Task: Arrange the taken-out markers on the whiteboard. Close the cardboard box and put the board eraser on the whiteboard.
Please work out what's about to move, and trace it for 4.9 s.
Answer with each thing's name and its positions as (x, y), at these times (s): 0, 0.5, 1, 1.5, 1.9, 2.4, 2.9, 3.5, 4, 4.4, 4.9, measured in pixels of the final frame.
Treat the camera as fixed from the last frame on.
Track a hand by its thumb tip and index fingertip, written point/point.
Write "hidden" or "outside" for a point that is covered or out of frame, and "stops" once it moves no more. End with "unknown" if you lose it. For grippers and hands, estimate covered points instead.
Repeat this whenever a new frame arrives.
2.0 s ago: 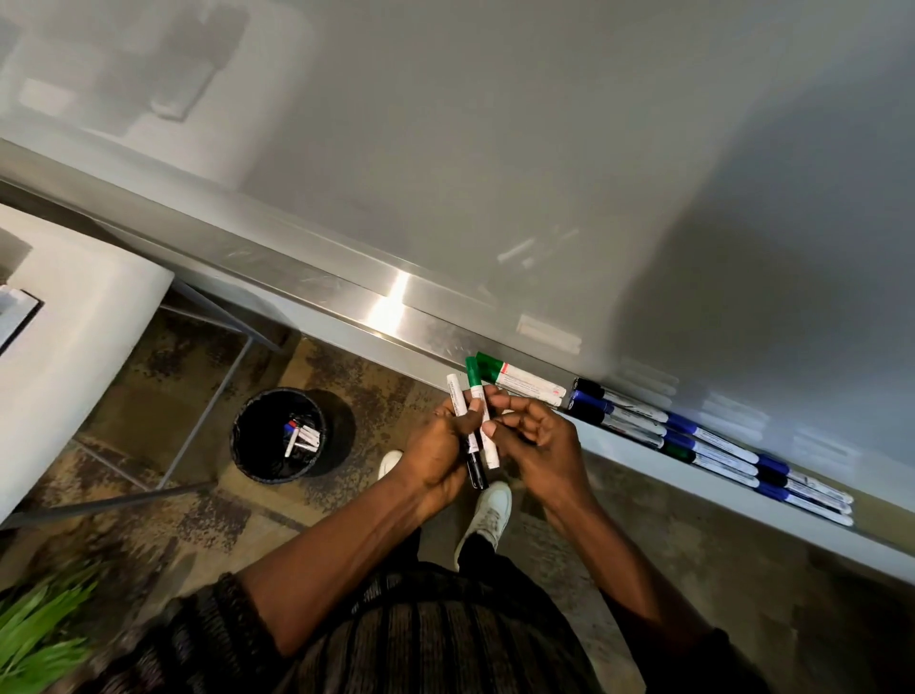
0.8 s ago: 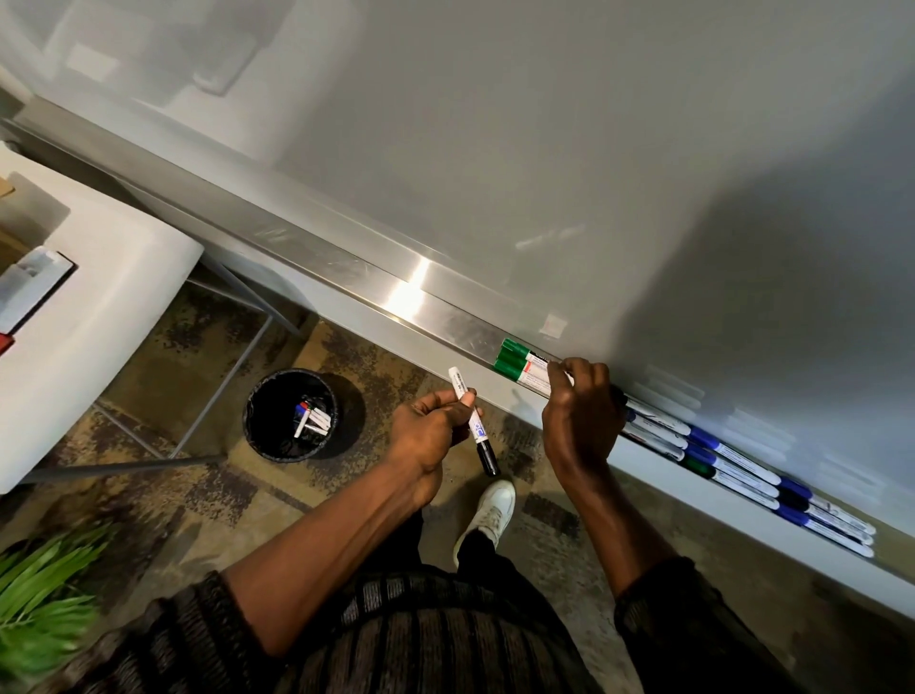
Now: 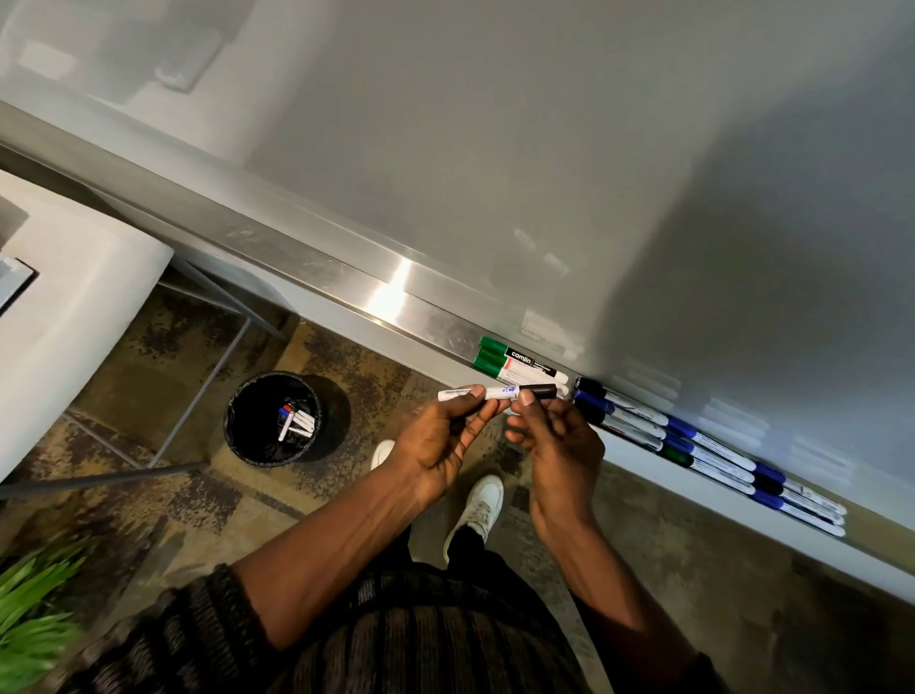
black-capped white marker: (497, 392) (535, 384) (514, 350) (515, 350) (516, 346) (527, 352) (533, 358) stops
left hand: (486, 400)/(491, 398) (483, 403)/(471, 383) (502, 403)/(462, 331) (508, 414)/(472, 331) (509, 416)/(475, 331) (511, 411)/(474, 331) (511, 416)/(476, 335) (506, 419)/(474, 335) (490, 418)/(470, 340) (479, 425)/(470, 344) (477, 424)/(468, 346)
right hand: (531, 396)/(531, 403) (546, 378)/(553, 376) (513, 356)/(524, 342) (523, 359)/(529, 350) (515, 364)/(525, 354) (542, 416)/(548, 368) (533, 424)/(542, 381) (517, 414)/(548, 373) (497, 446)/(532, 401) (479, 465)/(520, 420) (514, 462)/(546, 411)

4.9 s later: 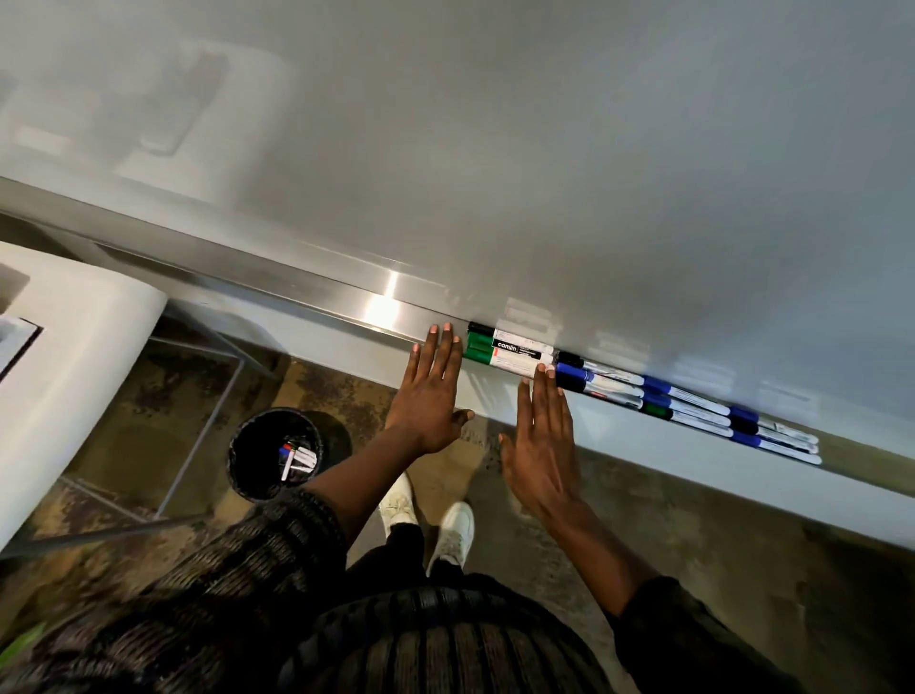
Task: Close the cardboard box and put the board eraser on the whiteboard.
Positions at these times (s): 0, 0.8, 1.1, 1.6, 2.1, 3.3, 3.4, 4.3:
left hand: (471, 409)/(452, 336) (305, 482)/(235, 432) (194, 542)/(110, 508) outside outside outside outside outside
right hand: (510, 438)/(531, 384) (385, 464)/(391, 405) (289, 494)/(283, 428) outside outside outside outside outside

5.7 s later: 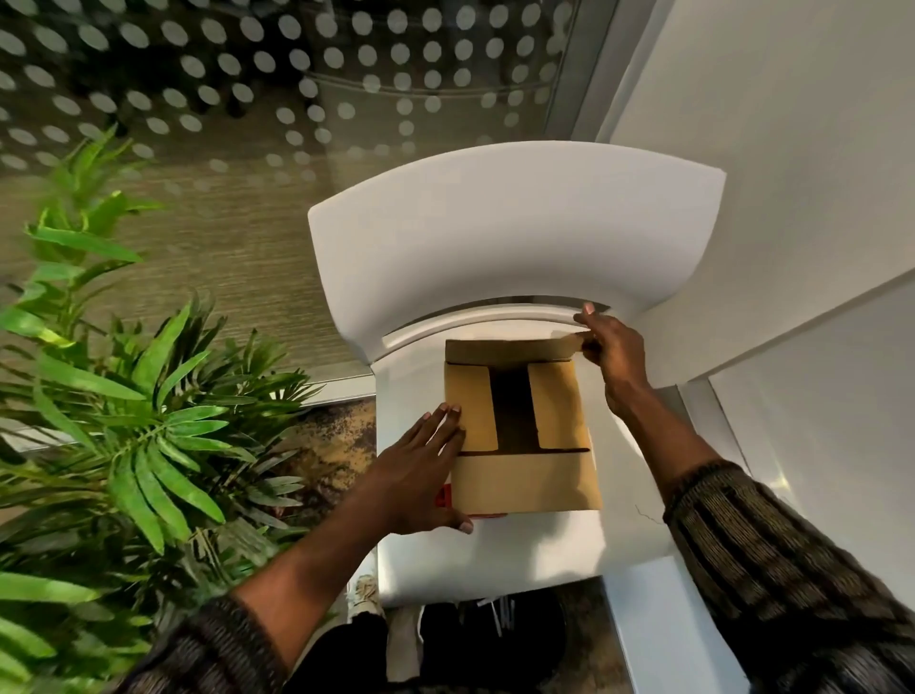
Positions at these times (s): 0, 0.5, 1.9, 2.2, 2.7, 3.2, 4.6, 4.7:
brown cardboard box: (518, 422) (516, 433) (508, 409) (509, 406) stops
white board eraser: (545, 484) (545, 484) (545, 484) (545, 484) (545, 484) (545, 484) (550, 512) (549, 522)
left hand: (477, 522)/(464, 418) (487, 492)/(467, 415) (478, 463)/(464, 398) (485, 466)/(463, 400) (479, 479)/(463, 401) (482, 481)/(469, 405) (438, 529)/(458, 493) (442, 528)/(459, 494)
right hand: (579, 314)/(570, 325) (542, 408)/(548, 391) (549, 438)/(554, 405) (540, 441)/(555, 401) (532, 450)/(556, 404) (575, 480)/(594, 457) (552, 541)/(574, 498) (551, 551)/(572, 508)

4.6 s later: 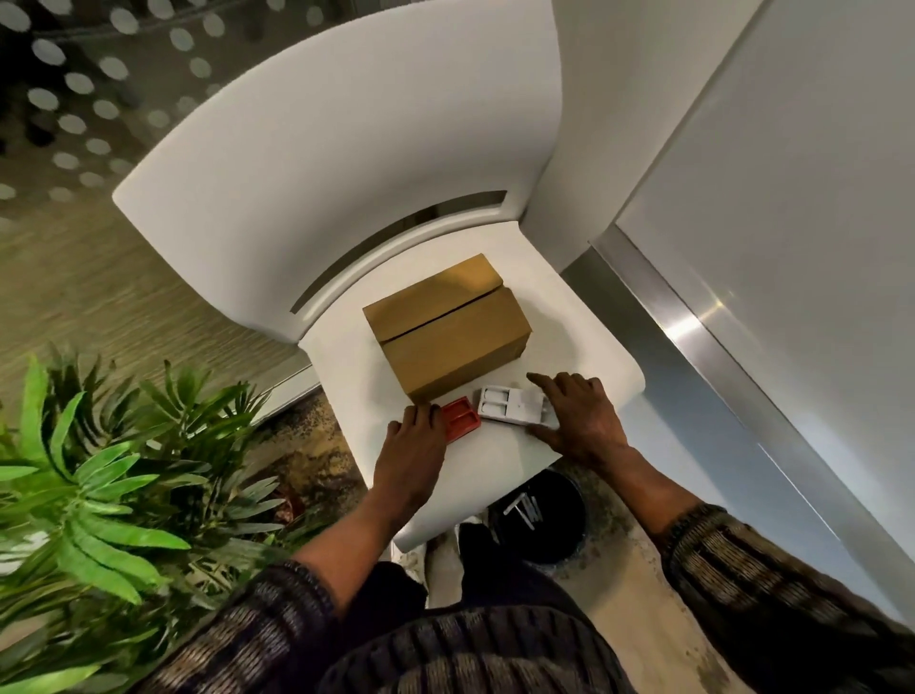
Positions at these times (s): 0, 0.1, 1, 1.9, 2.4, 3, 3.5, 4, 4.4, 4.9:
red board eraser: (446, 425) (444, 426) (520, 552) outside outside outside outside outside outside outside
white board eraser: (520, 406) (523, 415) (622, 648) outside outside outside outside outside outside outside
left hand: (424, 464)/(430, 426) (427, 462)/(431, 426) (497, 576)/(522, 540) outside outside outside outside outside outside outside
right hand: (529, 429)/(536, 384) (531, 438)/(537, 394) (612, 683)/(660, 667) outside outside outside outside outside outside outside

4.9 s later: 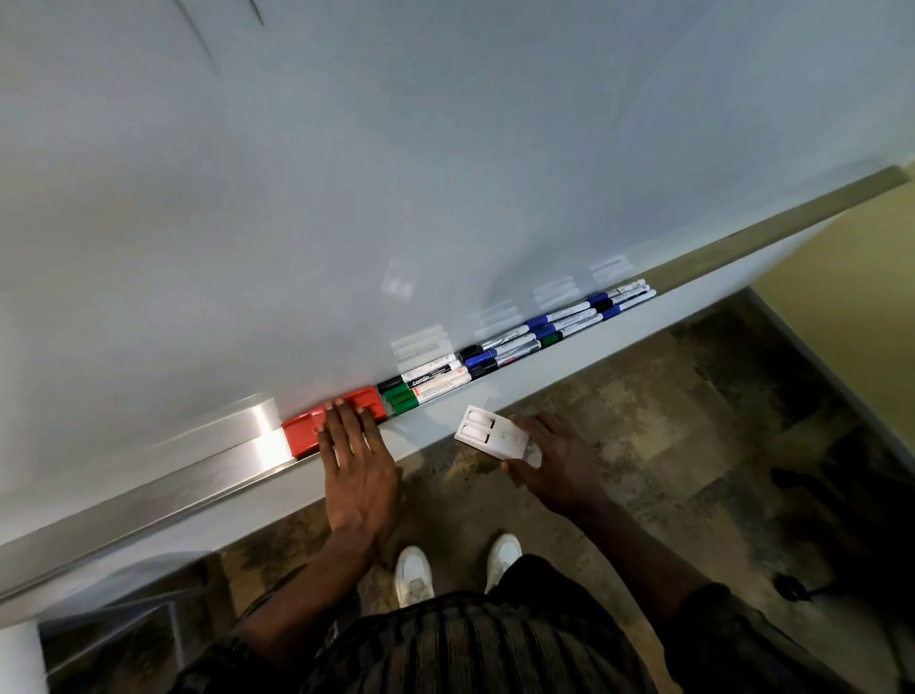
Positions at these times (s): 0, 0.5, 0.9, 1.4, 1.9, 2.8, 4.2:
white board eraser: (499, 436) (591, 407) (674, 332) (704, 264) (691, 268) (687, 268) (694, 265)
left hand: (392, 478)/(356, 420) (511, 418)/(519, 367) (577, 384)/(574, 324) (601, 398)/(574, 329) (597, 396)/(573, 329) (588, 401)/(570, 330) (576, 394)/(574, 328)
right hand: (505, 461)/(517, 427) (598, 433)/(613, 399) (676, 358)/(683, 321) (712, 287)/(701, 254) (704, 286)/(689, 254) (698, 285)/(685, 256) (663, 324)/(661, 285)

